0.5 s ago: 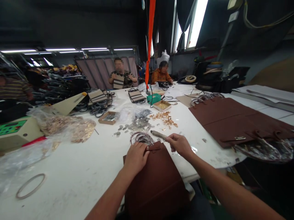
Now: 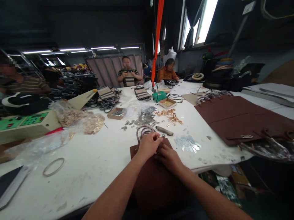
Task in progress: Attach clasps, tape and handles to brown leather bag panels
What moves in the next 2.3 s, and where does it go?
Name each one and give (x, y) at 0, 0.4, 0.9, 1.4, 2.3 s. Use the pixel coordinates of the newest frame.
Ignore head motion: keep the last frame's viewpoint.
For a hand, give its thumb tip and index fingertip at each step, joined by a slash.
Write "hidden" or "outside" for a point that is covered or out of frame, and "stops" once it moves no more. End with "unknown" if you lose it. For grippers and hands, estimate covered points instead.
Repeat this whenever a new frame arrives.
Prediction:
gold metal clasp: (169, 135) (169, 138) (168, 141) (165, 144) (164, 146)
left hand: (161, 138)/(160, 138) (166, 137)/(166, 137) (161, 146)/(157, 140) (158, 146)/(158, 147) (160, 148)/(158, 150)
right hand: (158, 156)/(158, 156) (159, 145)/(157, 142) (167, 142)/(166, 139) (167, 146)/(164, 144) (167, 150)/(163, 146)

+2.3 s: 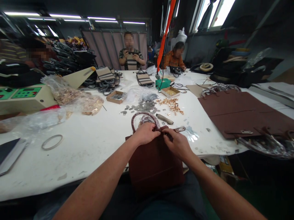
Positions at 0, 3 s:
brown leather handbag: (155, 160) (156, 142)
gold metal clasp: (163, 133) (158, 128)
left hand: (159, 133)/(157, 135) (151, 144)/(154, 143)
right hand: (166, 136)/(163, 132) (190, 105)/(188, 106)

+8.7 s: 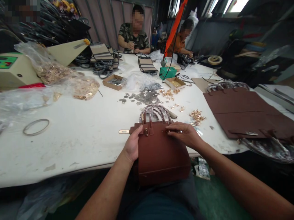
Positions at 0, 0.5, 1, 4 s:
right hand: (169, 132)/(166, 129) (164, 131)/(161, 131) (165, 131)/(159, 130) unknown

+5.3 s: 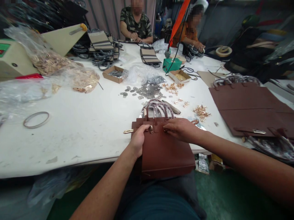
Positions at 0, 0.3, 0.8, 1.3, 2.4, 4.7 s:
brown leather handbag: (165, 148) (165, 148) (166, 149) (166, 148) (165, 150) (156, 139)
left hand: (150, 127)/(158, 127) (150, 126)/(158, 127) (150, 127)/(158, 127) (150, 126)/(156, 126) (147, 127)/(156, 126) (116, 110)/(108, 101)
right hand: (169, 131)/(166, 131) (169, 130)/(167, 131) (169, 131)/(164, 131) (167, 131)/(167, 131) (168, 130)/(162, 128) (183, 106)/(184, 104)

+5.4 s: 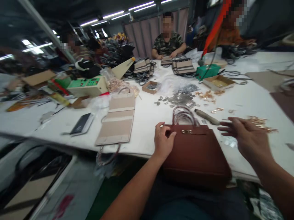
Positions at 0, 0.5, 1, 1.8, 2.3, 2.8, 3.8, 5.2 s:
brown leather handbag: (193, 153) (190, 166) (184, 163) (189, 158) (191, 167) (190, 171) (192, 148) (193, 153)
gold metal clasp: (226, 120) (183, 143) (177, 146) (171, 138) (167, 144) (169, 138) (173, 128) hidden
gold metal clasp: hidden hidden hidden hidden hidden hidden (210, 108) (211, 128)
left hand: (173, 133)/(170, 132) (174, 142)/(171, 145) (165, 140)/(168, 144) (163, 136)/(167, 139) (163, 140)/(169, 142) unknown
right hand: (229, 121)/(225, 120) (180, 146)/(185, 142) (175, 150)/(182, 147) (171, 141)/(171, 138) (165, 147)/(169, 143) (167, 144)/(172, 140) (209, 108)/(212, 109) (213, 130)/(210, 128)

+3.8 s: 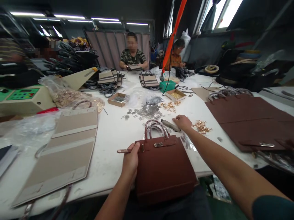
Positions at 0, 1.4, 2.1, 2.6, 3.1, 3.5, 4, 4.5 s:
brown leather handbag: (163, 166) (167, 171) (168, 172) (168, 173) (168, 174) (168, 174) (168, 172) (167, 169)
gold metal clasp: (174, 119) (176, 141) (179, 144) (183, 144) (179, 145) (178, 145) (178, 144) hidden
left hand: (139, 143)/(141, 143) (168, 145)/(166, 138) (172, 144)/(169, 143) (174, 146)/(173, 146) (176, 146)/(174, 146) (175, 146)/(172, 147) (177, 146)/(176, 147) (173, 142)/(172, 143)
right hand: (173, 119)/(175, 120) (178, 142)/(175, 140) (181, 145)/(179, 145) (185, 147)/(184, 148) (182, 148)/(180, 148) (182, 149)/(178, 146) (180, 147)/(177, 135) (177, 145)/(177, 141)

